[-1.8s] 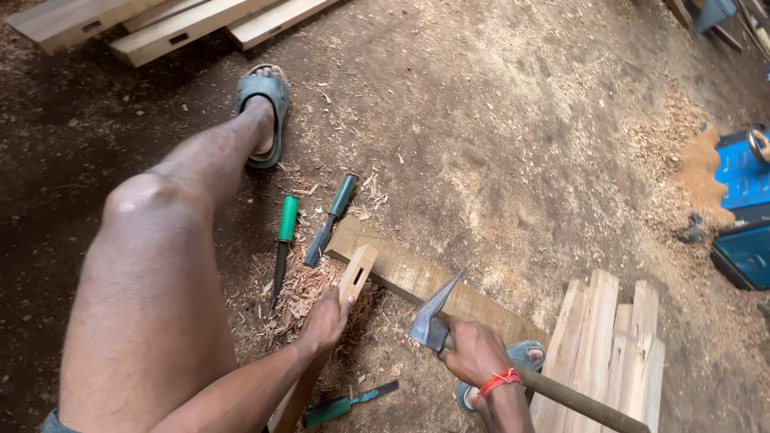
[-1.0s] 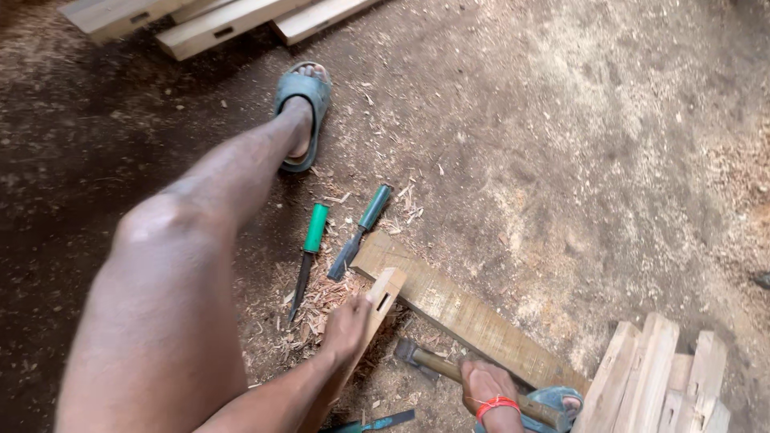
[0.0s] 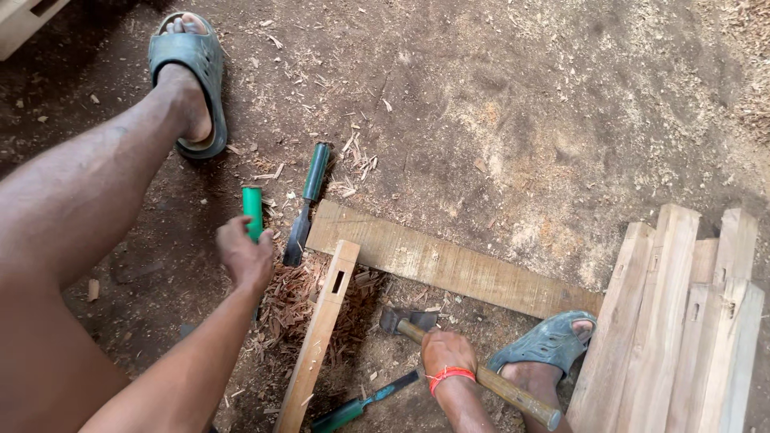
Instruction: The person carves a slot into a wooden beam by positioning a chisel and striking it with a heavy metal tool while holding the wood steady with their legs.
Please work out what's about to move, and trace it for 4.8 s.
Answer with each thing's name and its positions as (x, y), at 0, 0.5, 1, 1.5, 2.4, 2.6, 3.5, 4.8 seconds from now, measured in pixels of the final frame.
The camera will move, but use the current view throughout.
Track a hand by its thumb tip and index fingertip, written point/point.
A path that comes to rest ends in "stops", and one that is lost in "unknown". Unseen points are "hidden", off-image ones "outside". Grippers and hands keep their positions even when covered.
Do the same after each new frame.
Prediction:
adze with steel head and wooden handle: (403, 324) (403, 330) (406, 336) (408, 331) outside outside outside (460, 293)
wide chisel with dark green handle: (308, 200) (310, 194) (332, 156) (372, 232) (345, 261) (347, 263) (342, 276) hidden
left hand: (268, 236)/(250, 225) (322, 195)/(304, 185) (355, 165)/(343, 170) (410, 249)/(389, 237) (382, 280)/(378, 272) (385, 281)/(379, 269) (385, 294)/(377, 284) (390, 289)/(391, 269)
right hand: (432, 337)/(437, 342) (429, 350)/(432, 350) (417, 349)/(419, 333) (408, 356)/(418, 332) outside/(690, 350) outside/(685, 391) outside/(432, 391) (355, 334)/(372, 298)

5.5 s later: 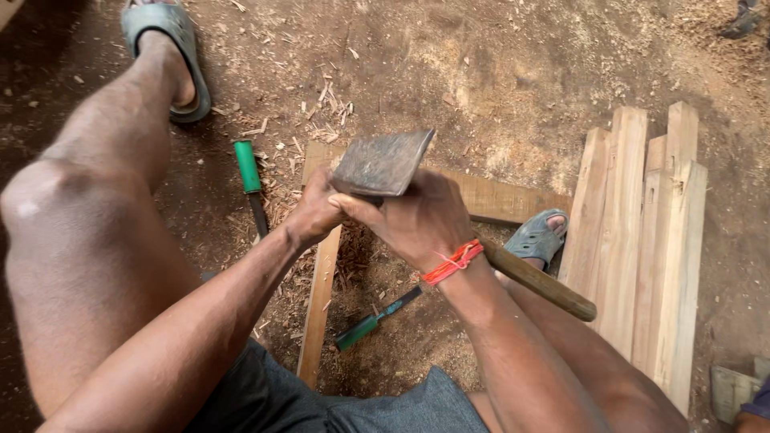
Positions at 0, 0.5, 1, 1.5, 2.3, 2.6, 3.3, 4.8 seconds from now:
adze with steel head and wooden handle: (383, 166) (398, 167) (399, 173) (422, 192) (464, 216) (469, 223) (452, 223) (373, 106)
wide chisel with dark green handle: hidden hidden (350, 173) (355, 187) (348, 233) (318, 136) (325, 141) hidden
left hand: (361, 192)/(359, 167) (366, 195)/(361, 175) (377, 206)/(378, 169) (381, 201)/(377, 186) (391, 195)/(368, 198) (360, 124)/(342, 147) (364, 133)/(347, 152) (364, 158)/(367, 165)
right hand: (340, 199)/(348, 174) (339, 205)/(360, 175) (342, 207)/(358, 179) (363, 215)/(374, 199) (439, 220)/(436, 205) (443, 223)/(440, 205) (421, 223)/(427, 201) (324, 154)/(364, 163)

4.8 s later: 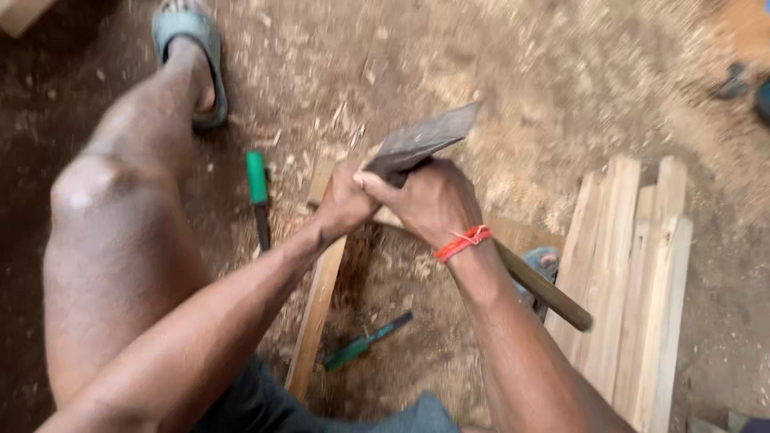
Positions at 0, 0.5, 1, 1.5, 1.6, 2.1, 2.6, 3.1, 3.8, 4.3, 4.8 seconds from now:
adze with steel head and wooden handle: (415, 144) (421, 152) (423, 204) (461, 268) (465, 276) (474, 274) (467, 271) (462, 277) (460, 286) (470, 284) (460, 283)
wide chisel with dark green handle: hidden (370, 190) (378, 197) (409, 214) (425, 167) (365, 115) (317, 151) (351, 171) stops
narrow chisel with bright green handle: (260, 203) (260, 203) (260, 203) (260, 203) (260, 203) (260, 203) (260, 203) (260, 203) (238, 186) (264, 188) (428, 63)
left hand: (394, 187)/(395, 193) (402, 197)/(401, 191) (391, 224)/(388, 200) (396, 228)/(374, 233) (396, 209)/(378, 218) (329, 130)/(320, 135) (324, 188)/(309, 178) (300, 197)/(300, 194) (273, 208)/(264, 193) (270, 215)/(263, 212) (351, 139)/(317, 111)
right hand: (363, 185)/(398, 195) (372, 190)/(404, 203) (365, 228)/(380, 207) (427, 260)/(435, 236) (428, 270)/(434, 248) (441, 267)/(441, 248) (432, 266)/(438, 244) (422, 265)/(434, 244) (414, 268)/(431, 249) (421, 268)/(436, 249) (408, 268)/(425, 247)

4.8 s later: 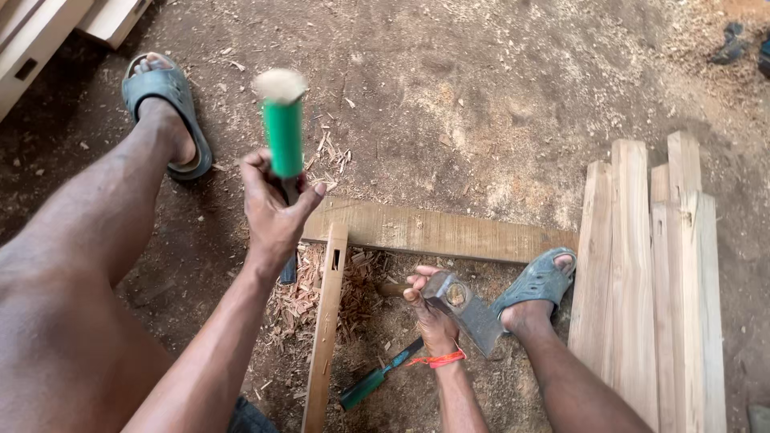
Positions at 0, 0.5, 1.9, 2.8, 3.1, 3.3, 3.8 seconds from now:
adze with steel head and wooden handle: (460, 303) (459, 306) (469, 259) (474, 225) (407, 240) (442, 288) (459, 301)
narrow chisel with bright green handle: (288, 168) hidden (504, 239) (476, 274) (469, 283) (471, 290) hidden
left hand: (319, 184)/(282, 163) (371, 214)/(360, 212) (395, 221)/(377, 228) (366, 250)/(372, 244) (377, 255)/(367, 225) (382, 235)/(373, 236) (372, 201)/(356, 206)
right hand: (405, 295)/(420, 270) (404, 298)/(419, 270) (427, 273)/(426, 219) (375, 248)/(384, 211) (356, 268)/(379, 256) (387, 302)/(410, 245) (422, 300)/(423, 274)

